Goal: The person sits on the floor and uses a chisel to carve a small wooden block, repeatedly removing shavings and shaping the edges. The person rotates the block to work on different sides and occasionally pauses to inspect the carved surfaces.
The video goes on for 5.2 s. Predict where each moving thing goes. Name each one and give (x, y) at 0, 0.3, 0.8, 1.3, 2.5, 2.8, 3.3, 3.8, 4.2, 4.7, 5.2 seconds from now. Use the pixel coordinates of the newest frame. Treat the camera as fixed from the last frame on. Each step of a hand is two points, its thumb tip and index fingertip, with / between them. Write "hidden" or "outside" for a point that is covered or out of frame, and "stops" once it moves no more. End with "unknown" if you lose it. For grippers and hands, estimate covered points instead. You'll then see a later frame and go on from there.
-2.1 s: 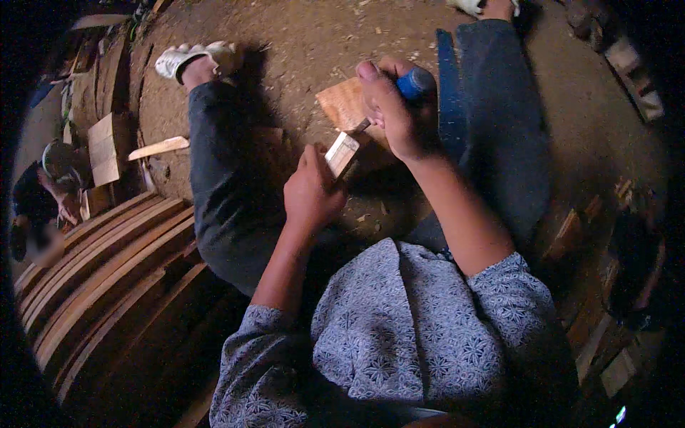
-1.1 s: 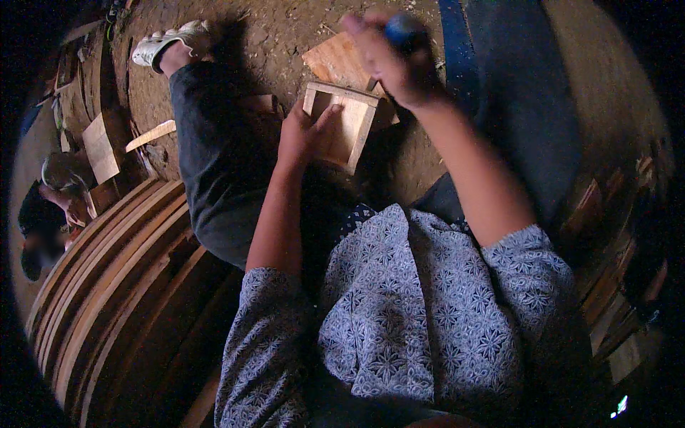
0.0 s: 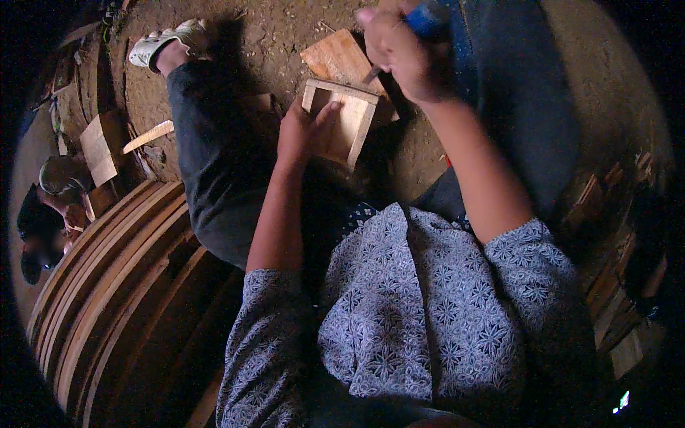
blue-handled chisel: (405, 41) (397, 47) (411, 34) (409, 30) (400, 38) (401, 42) (394, 45) (410, 30) (406, 23) (365, 40) (365, 33)
right hand: (362, 11)/(388, 40) (362, 26)/(383, 47) (366, 15)/(396, 41) (351, 13)/(382, 42) (365, 14)/(387, 38) (368, 19)/(395, 43) (346, 27)/(368, 44) (354, 23)/(374, 43) (345, 13)/(360, 32) (330, 21)/(352, 40) (329, 19)/(356, 36)

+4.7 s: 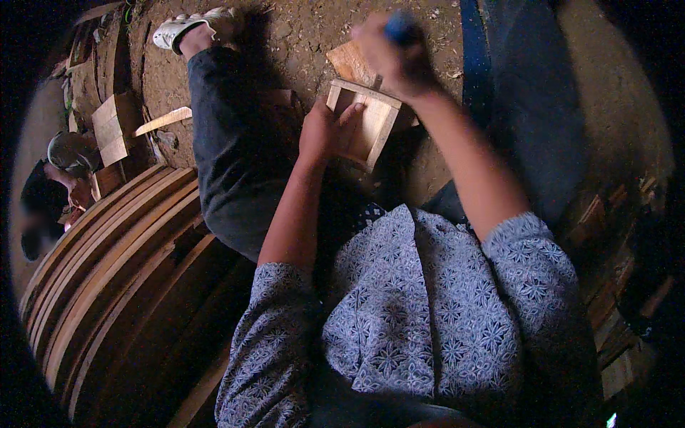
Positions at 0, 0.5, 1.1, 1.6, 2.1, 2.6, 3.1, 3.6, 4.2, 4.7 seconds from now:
small wooden box: (362, 123) (363, 124) (363, 121) (363, 118) (369, 107) (311, 200) (353, 221) (363, 245) (364, 131) (371, 125)
blue-handled chisel: (390, 51) (390, 44) (399, 47) (489, 31) (437, 112) (431, 133) stops
piece of sandpaper: hidden hidden hidden hidden hidden hidden hidden hidden (566, 72) (399, 104)
left hand: (356, 109)/(335, 105) (360, 109)/(341, 101) (359, 107)/(337, 102) (359, 105)/(327, 99) (382, 133)/(334, 83) (264, 227)/(287, 182) (333, 260)/(342, 164) (353, 282)/(352, 191) (365, 147)/(350, 95) (380, 138)/(360, 114)
right hand: (357, 29)/(376, 49) (357, 28)/(381, 46) (366, 23)/(393, 46) outside/(470, 22) (433, 76)/(440, 63) (462, 226)/(451, 217) (563, 158)/(562, 161) (549, 150)/(555, 149) (582, 94)/(581, 70) (421, 124)/(391, 98)

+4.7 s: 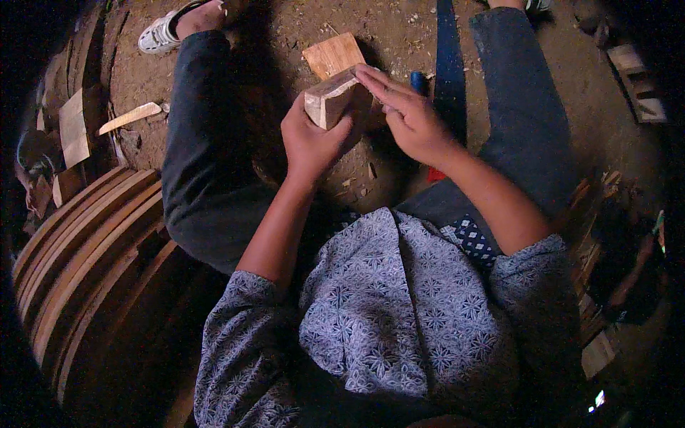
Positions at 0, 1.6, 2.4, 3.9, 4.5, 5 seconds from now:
small wooden box: (339, 102) (341, 88) (338, 90) (334, 87) (330, 81) (333, 75)
piece of sandpaper: (369, 77) (363, 54) hidden hidden hidden (370, 35)
left hand: (348, 114)/(329, 91) (352, 106)/(334, 82) (352, 107)/(331, 88) (348, 103)/(327, 84) (346, 98)/(326, 81) (348, 96)/(325, 81)
right hand: (392, 99)/(362, 70) (372, 82)/(358, 48) (380, 91)/(345, 58) (378, 79)/(349, 48) (368, 87)/(332, 58) (398, 63)/(372, 39)

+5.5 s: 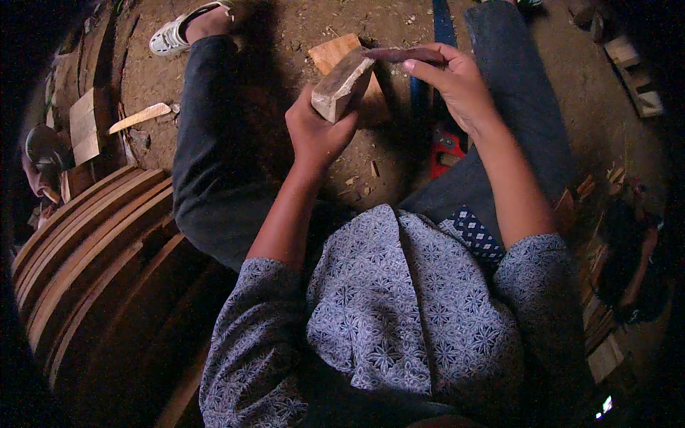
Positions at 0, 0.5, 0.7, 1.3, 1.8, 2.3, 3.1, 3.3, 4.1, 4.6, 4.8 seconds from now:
small wooden box: (344, 87) (340, 86) (344, 85) (345, 86) (349, 85) (352, 85) (349, 82) (351, 80) (355, 77) (349, 83) (347, 81)
piece of sandpaper: (402, 55) (379, 69) (385, 73) (382, 57) (397, 49) (384, 49) (381, 46) (382, 45) (419, 77) (383, 46) (381, 48)
left hand: (353, 107)/(334, 93) (353, 103)/(334, 89) (355, 104)/(335, 90) (359, 106)/(339, 92) (359, 106)/(339, 93) (364, 107)/(343, 94) (360, 104)/(342, 88) stops
right hand: (409, 62)/(410, 54) (366, 81)/(368, 71) (370, 78)/(371, 68) (375, 77)/(365, 52) (400, 60)/(386, 49) (381, 63)/(368, 53) (381, 63)/(367, 45) (383, 64)/(371, 42) (420, 94)/(407, 75) (387, 64)/(372, 51) (379, 61)/(366, 51)

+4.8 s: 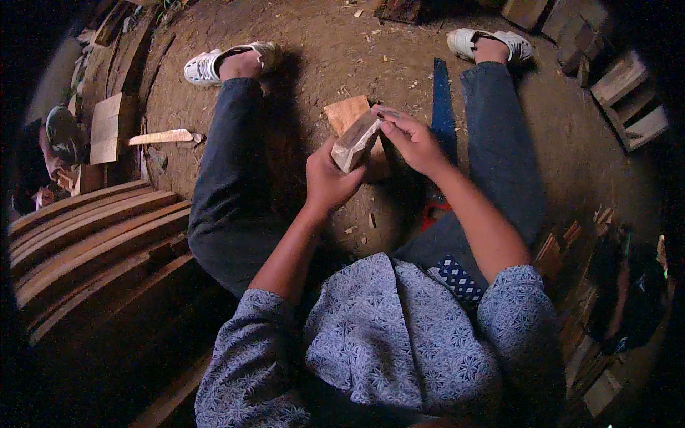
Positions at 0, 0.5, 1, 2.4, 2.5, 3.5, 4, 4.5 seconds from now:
piece of sandpaper: (389, 114) (385, 112) (372, 137) (377, 130) (384, 114) (360, 140) (363, 130) (396, 115)
right hand: (386, 126)/(375, 115) (382, 120)/(373, 113) (379, 140)/(365, 131) (378, 138)/(365, 133) (383, 128)/(372, 124) (369, 144)/(358, 135) (368, 144)/(357, 134) (393, 120)/(386, 111)

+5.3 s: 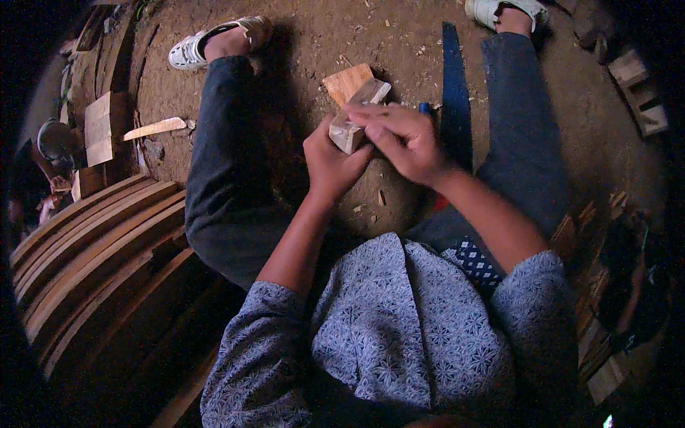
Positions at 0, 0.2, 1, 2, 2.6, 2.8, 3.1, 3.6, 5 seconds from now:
piece of sandpaper: (369, 112) (381, 94) (369, 103) (367, 106) (373, 99) (357, 119) (383, 93) (383, 93) (414, 72)
right hand: (377, 121)/(361, 110) (380, 102)/(368, 95) (377, 107)/(366, 97) (372, 113)/(365, 109) (377, 99)/(372, 97) (372, 115)/(363, 108) (380, 98)/(372, 93) (380, 99)/(369, 92) (411, 75)/(404, 65)

